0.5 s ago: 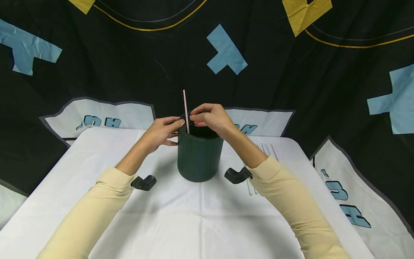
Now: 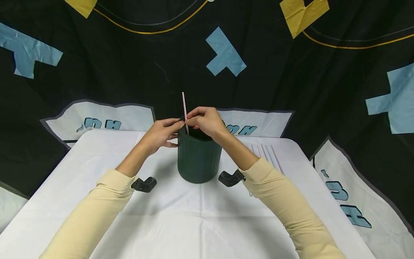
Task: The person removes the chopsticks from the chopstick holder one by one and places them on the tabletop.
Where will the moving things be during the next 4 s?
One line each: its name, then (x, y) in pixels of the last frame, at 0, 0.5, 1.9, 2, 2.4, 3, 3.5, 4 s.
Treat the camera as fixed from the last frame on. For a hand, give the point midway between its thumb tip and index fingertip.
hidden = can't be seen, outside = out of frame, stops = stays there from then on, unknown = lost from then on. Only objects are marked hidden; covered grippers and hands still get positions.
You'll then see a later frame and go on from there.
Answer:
pink chopstick: (186, 121) (192, 117) (243, 103) (243, 110) (243, 138) (240, 161) (239, 170) (240, 171)
right hand: (187, 120) (193, 114) (250, 88) (249, 94) (246, 122) (241, 147) (239, 154) (240, 156)

